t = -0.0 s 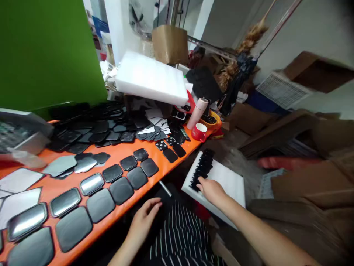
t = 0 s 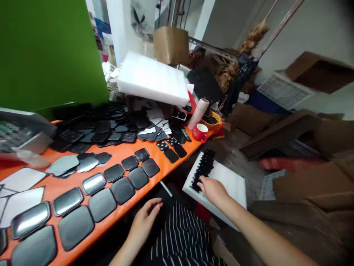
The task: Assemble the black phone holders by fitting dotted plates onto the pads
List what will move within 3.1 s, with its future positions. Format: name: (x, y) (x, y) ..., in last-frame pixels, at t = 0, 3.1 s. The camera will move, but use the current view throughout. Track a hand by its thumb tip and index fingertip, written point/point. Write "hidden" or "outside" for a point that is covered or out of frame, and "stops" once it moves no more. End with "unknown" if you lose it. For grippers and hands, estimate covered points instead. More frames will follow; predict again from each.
black hinged holder: (196, 185) (203, 183)
left hand: (160, 204)/(162, 200) (150, 198)/(149, 197)
right hand: (199, 184)/(201, 184) (202, 157)/(198, 156)

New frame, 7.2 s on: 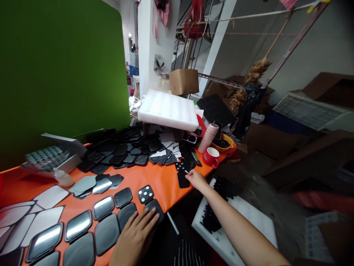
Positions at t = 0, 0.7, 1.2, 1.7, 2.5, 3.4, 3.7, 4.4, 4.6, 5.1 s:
black hinged holder with white dots: (183, 174) (183, 171) (176, 177) (173, 187) hidden (164, 191) stops
black square plate: hidden hidden hidden hidden (106, 181) (160, 165) (169, 182) (165, 185) stops
left hand: (151, 232)/(161, 216) (192, 194)/(192, 180) (186, 206)/(186, 186) (183, 216)/(184, 195) (182, 222)/(180, 202) (181, 214)/(176, 192) stops
right hand: (187, 176)/(189, 177) (189, 174)/(186, 170) (189, 171)/(186, 167) (184, 163)/(183, 160) (105, 189)/(104, 179) (162, 167)/(165, 169) (171, 179)/(175, 182) (169, 183)/(173, 186) stops

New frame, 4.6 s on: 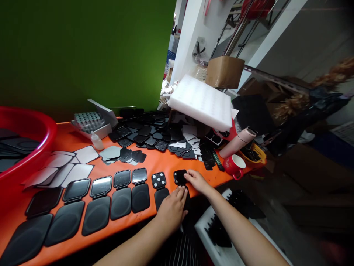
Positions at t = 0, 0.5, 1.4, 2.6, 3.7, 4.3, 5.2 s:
black square plate: hidden hidden hidden hidden (160, 170) (158, 181) (157, 181)
left hand: (189, 212)/(189, 190) (189, 212)/(188, 190) (189, 212)/(189, 190) (188, 212)/(188, 193) (171, 221)/(172, 202) (168, 215)/(171, 205) (167, 217)/(171, 203)
right hand: (184, 175)/(186, 180) (183, 176)/(186, 181) (178, 175)/(185, 176) (181, 189)/(175, 182) (161, 169)/(164, 172) (162, 179)/(165, 183) (160, 180)/(163, 177)

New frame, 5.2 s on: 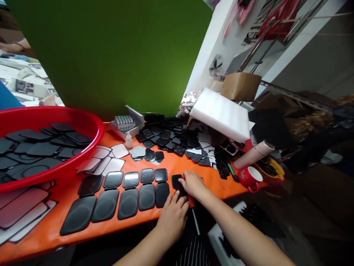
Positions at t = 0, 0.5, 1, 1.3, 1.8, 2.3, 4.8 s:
black hinged holder with white dots: (179, 190) (178, 190) (189, 197) (239, 221) (273, 231) (267, 229) hidden
black hinged holder with white dots: (199, 191) (199, 191) (199, 191) (199, 191) (199, 191) (199, 187) (274, 240)
black square plate: (177, 181) (177, 181) (190, 188) (231, 213) hidden hidden hidden
left hand: (188, 215)/(192, 203) (180, 213)/(192, 203) (186, 220)/(199, 210) (210, 248)/(231, 251) (192, 212)/(196, 201) (210, 210)/(214, 200) (169, 231)/(175, 222)
right hand: (181, 180)/(183, 178) (183, 189)/(175, 186) (200, 218)/(190, 212) (281, 245)/(268, 236) (285, 234)/(283, 234) (277, 232)/(275, 229) (274, 233)/(270, 231)

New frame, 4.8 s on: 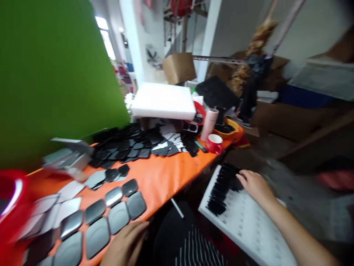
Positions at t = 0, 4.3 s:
left hand: (142, 239)/(148, 225) (106, 263)/(116, 237)
right hand: (233, 178)/(232, 178) (166, 232)/(164, 240)

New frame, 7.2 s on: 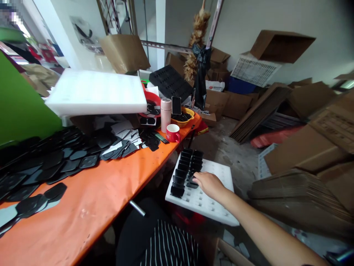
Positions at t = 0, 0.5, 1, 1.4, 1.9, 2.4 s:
black hinged holder: (193, 180) (190, 183) (187, 193) hidden hidden hidden
black hinged holder: hidden hidden hidden (165, 214) (192, 188) (190, 193)
right hand: (194, 179)/(196, 182) (196, 185)/(193, 178) outside (186, 193)/(185, 196) (189, 182)/(192, 183) (187, 186)/(186, 188)

